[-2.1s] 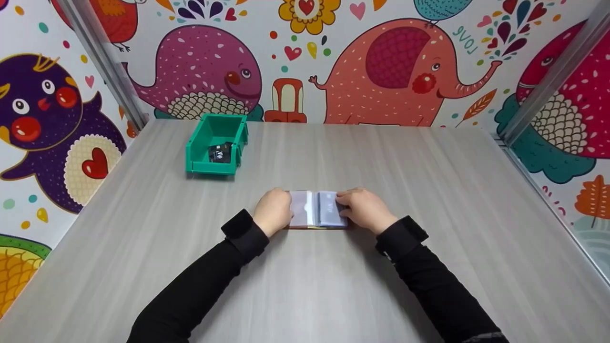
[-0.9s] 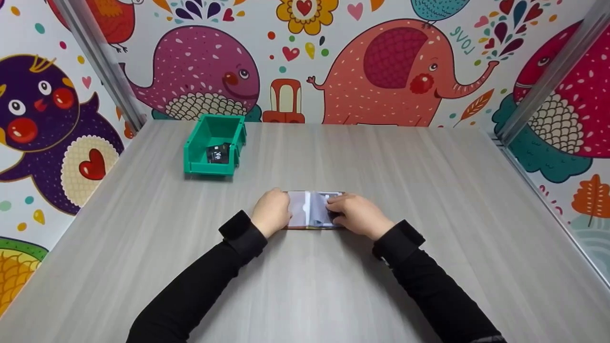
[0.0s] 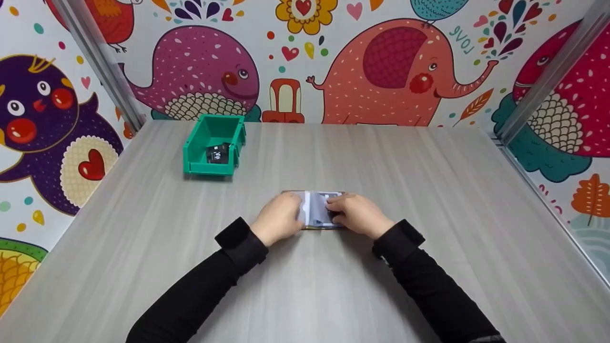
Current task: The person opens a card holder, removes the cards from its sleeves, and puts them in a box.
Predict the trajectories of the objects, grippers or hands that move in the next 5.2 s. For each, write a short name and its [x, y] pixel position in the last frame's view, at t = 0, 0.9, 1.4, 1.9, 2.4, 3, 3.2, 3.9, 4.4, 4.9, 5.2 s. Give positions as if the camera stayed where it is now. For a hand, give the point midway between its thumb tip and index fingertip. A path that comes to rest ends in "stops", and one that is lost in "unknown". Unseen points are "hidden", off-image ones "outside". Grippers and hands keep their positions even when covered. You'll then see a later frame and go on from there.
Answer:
left hand: [298, 223] [310, 224] [308, 223] [309, 219] [304, 213] [289, 207] [288, 208] [285, 214] [285, 214] [286, 211] [291, 207]

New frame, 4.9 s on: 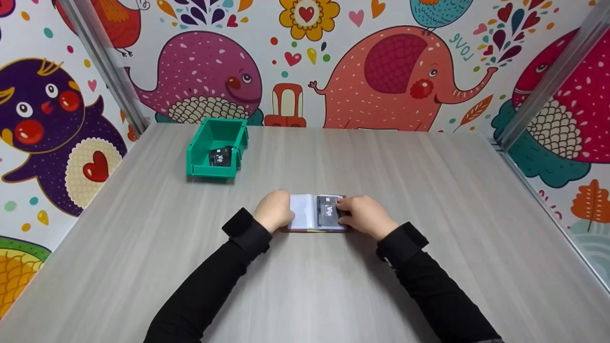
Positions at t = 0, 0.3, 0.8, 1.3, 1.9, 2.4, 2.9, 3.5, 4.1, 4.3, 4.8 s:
left hand: [287, 214] [293, 210] [313, 208] [314, 213] stops

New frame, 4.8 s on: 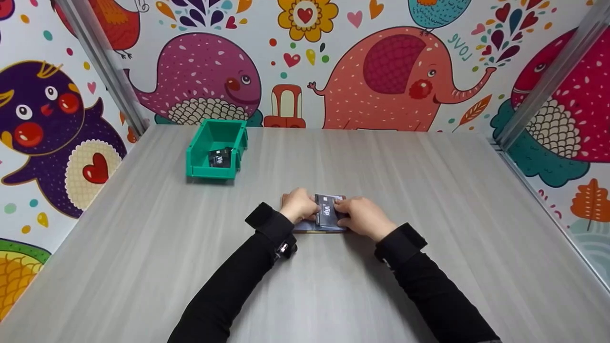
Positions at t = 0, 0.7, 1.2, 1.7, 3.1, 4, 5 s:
black VIP card: [326, 211] [323, 210] [321, 210] [318, 210] [307, 210] [278, 198] [227, 177]
left hand: [314, 214] [309, 213] [309, 214] [305, 212] [296, 211] [267, 196] [217, 178]

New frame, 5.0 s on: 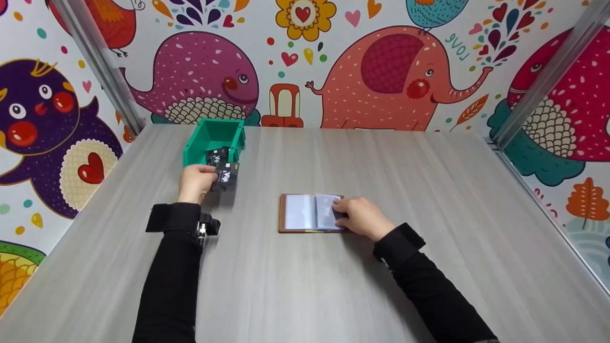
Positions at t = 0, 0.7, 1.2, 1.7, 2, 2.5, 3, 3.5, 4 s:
black VIP card: [225, 176] [212, 159] [211, 154] [213, 150] [217, 153] stops
left hand: [214, 177] [197, 158] [196, 155] [203, 153] [203, 150] [203, 151] [202, 152] [214, 151] [233, 155]

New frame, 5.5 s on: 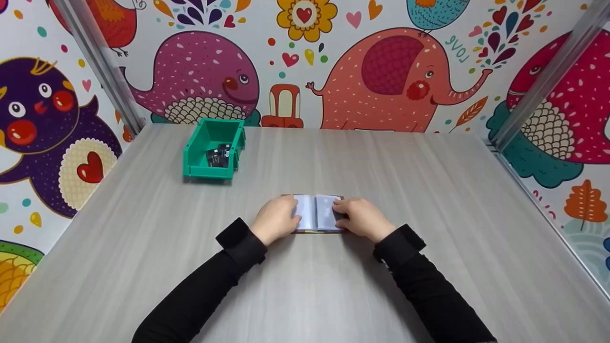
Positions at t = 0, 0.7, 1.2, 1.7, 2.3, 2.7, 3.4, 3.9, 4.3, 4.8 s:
left hand: [296, 221] [294, 226] [294, 226] [293, 227] [294, 227] [293, 227] [295, 228] [309, 229] stops

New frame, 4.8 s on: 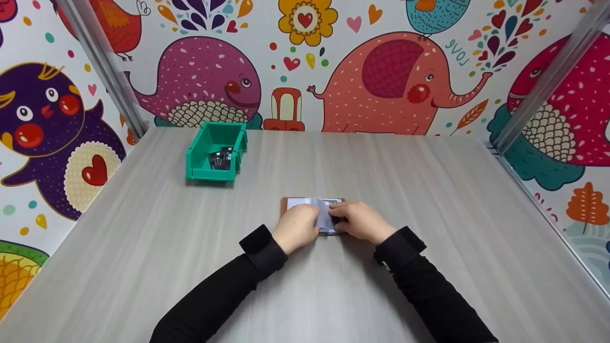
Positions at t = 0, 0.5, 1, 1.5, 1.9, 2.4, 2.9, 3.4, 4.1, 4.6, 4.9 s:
left hand: [313, 231] [313, 231] [314, 227] [311, 222] [300, 221] [291, 210] [287, 221] [287, 222] [286, 218] [303, 214] [312, 211]

